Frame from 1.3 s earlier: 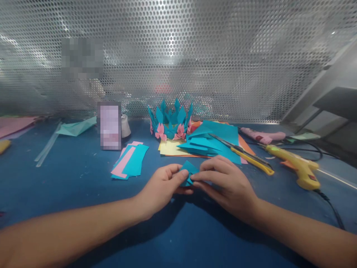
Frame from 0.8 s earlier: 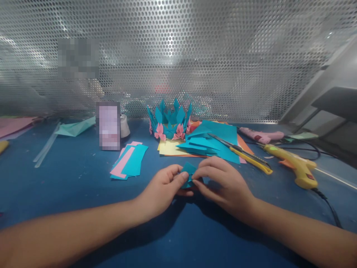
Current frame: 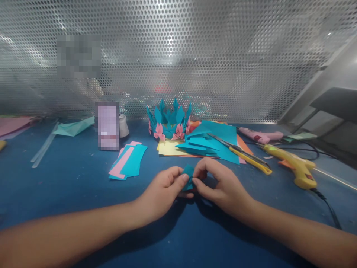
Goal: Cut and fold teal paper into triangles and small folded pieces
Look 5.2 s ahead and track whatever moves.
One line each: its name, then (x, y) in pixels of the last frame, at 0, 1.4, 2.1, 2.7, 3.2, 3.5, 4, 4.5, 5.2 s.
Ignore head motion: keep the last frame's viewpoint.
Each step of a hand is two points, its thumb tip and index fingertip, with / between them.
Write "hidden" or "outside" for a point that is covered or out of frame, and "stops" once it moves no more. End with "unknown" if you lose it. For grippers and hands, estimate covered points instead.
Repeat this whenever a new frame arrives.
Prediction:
small folded teal paper: (189, 176) (189, 178) (188, 173) (189, 175) (190, 175) (194, 178) (191, 181) (191, 170) (187, 168)
left hand: (196, 175)/(192, 184) (197, 178)/(190, 188) (197, 178)/(191, 178) (197, 178)/(190, 181) (198, 178)/(191, 181) (196, 177)/(191, 181) (194, 172)/(191, 177) (193, 172)/(195, 172) (192, 171)/(194, 169)
right hand: (196, 178)/(198, 181) (194, 180)/(198, 184) (191, 177)/(195, 173) (193, 180)/(198, 184) (194, 179)/(200, 185) (195, 184)/(199, 182) (197, 180)/(197, 181) (195, 181)/(195, 171) (197, 173)/(196, 172)

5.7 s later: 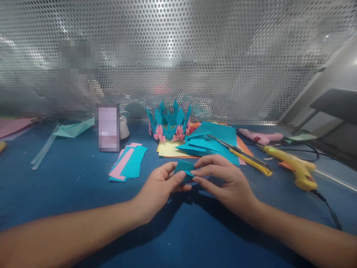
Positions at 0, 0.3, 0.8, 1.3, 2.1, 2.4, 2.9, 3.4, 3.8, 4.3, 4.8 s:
small folded teal paper: (186, 169) (187, 170) (188, 173) (188, 174) (185, 174) (185, 173) (188, 175) (192, 173) (191, 180) (189, 182) (194, 180)
left hand: (190, 172)/(190, 169) (191, 172)/(188, 175) (197, 178)/(190, 177) (196, 177)/(187, 180) (193, 176)/(189, 179) (194, 174)/(190, 178) (194, 176)/(191, 180) (191, 172)/(182, 171) (191, 175)/(190, 173) (191, 176)/(192, 174) (196, 184)/(193, 177)
right hand: (196, 178)/(195, 178) (197, 173)/(198, 177) (198, 173)/(203, 179) (197, 175)/(204, 181) (196, 179)/(198, 182) (195, 181)/(201, 184) (196, 182)/(199, 182) (196, 177)/(197, 178) (199, 181)/(191, 181) (196, 182)/(193, 183) (196, 179)/(200, 183)

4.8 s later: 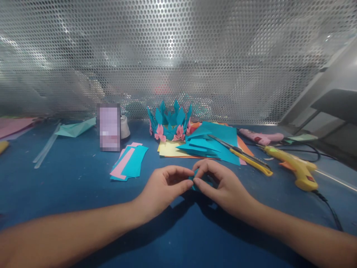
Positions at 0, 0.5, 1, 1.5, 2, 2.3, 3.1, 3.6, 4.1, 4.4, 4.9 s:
small folded teal paper: (195, 179) (195, 177) (199, 177) (199, 179) (197, 180) (193, 176) (188, 173) (189, 174) (191, 174) (190, 175) (188, 172)
left hand: (197, 183)/(194, 176) (197, 183)/(193, 174) (194, 181)/(190, 174) (194, 185)/(191, 176) (196, 187)/(190, 183) (193, 180)/(186, 176) (195, 171)/(191, 188) (195, 175)/(198, 188) (196, 184)/(197, 195) (195, 183)/(196, 193) (192, 177)/(193, 184)
right hand: (197, 178)/(200, 182) (197, 180)/(201, 183) (197, 179)/(198, 170) (195, 179)/(200, 170) (194, 181)/(201, 173) (196, 175)/(200, 165) (195, 184)/(191, 180) (197, 179)/(197, 181) (198, 178)/(203, 183) (197, 178)/(203, 180) (198, 176)/(197, 174)

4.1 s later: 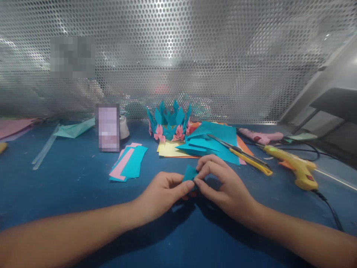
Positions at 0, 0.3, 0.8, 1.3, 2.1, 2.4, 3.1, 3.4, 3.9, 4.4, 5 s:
left hand: (196, 184)/(196, 196) (194, 184)/(195, 194) (191, 178)/(193, 185) (196, 180)/(194, 187) (193, 179)/(191, 188) (193, 178)/(192, 187) (195, 184)/(194, 188) (195, 185)/(192, 195) (192, 181)/(192, 189) (192, 180)/(194, 185) (188, 174)/(182, 166)
right hand: (198, 178)/(202, 184) (197, 178)/(202, 181) (197, 177)/(196, 175) (198, 174)/(198, 177) (197, 175)/(198, 178) (196, 176)/(198, 176) (197, 176)/(194, 179) (197, 180)/(196, 184) (193, 178)/(195, 178) (195, 180)/(198, 184) (197, 189)/(198, 184)

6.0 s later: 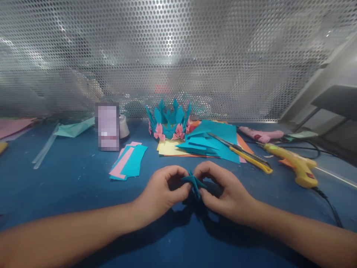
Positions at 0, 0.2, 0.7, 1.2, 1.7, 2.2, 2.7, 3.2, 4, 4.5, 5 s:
small folded teal paper: (193, 183) (192, 184) (193, 179) (192, 174) (193, 174) (192, 183) (190, 189) (193, 199) (190, 193) (190, 191) (191, 181)
left hand: (191, 185)/(190, 182) (191, 186)/(189, 186) (195, 188)/(188, 186) (192, 179)/(186, 174) (191, 178)/(186, 178) (193, 179)/(188, 178) (191, 185)/(188, 183) (194, 190)/(196, 188) (195, 180)/(186, 182) (195, 180)/(186, 182) (195, 179)/(188, 179)
right hand: (203, 187)/(196, 184) (201, 187)/(197, 185) (199, 182)/(199, 181) (195, 178)/(197, 181) (195, 177)/(197, 174) (195, 183)/(204, 183) (193, 191)/(204, 190) (195, 200)/(196, 197) (192, 193)/(205, 197) (192, 192)/(203, 195) (193, 183)/(198, 181)

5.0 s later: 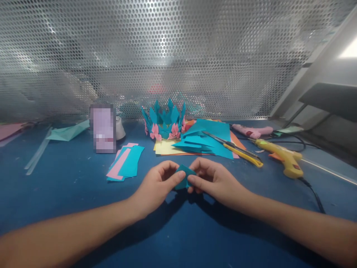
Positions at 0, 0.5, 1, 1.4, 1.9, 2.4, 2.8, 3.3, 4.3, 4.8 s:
small folded teal paper: (185, 176) (185, 174) (181, 166) (181, 168) (183, 168) (184, 170) (185, 173) stops
left hand: (188, 173)/(182, 175) (189, 171)/(181, 167) (182, 166)/(179, 165) (181, 166)/(183, 173) (183, 167)/(185, 176) (184, 172)/(189, 171) (190, 183)/(192, 173) (189, 184)/(191, 175) (190, 181)/(186, 175) (187, 178)/(182, 173)
right hand: (186, 177)/(191, 176) (188, 178)/(190, 170) (192, 179)/(186, 172) (190, 181)/(185, 174) (190, 179)/(188, 174) (191, 172)/(192, 175) (192, 173)/(197, 178) (190, 174)/(197, 179) (188, 176)/(197, 171) (189, 176)/(192, 164)

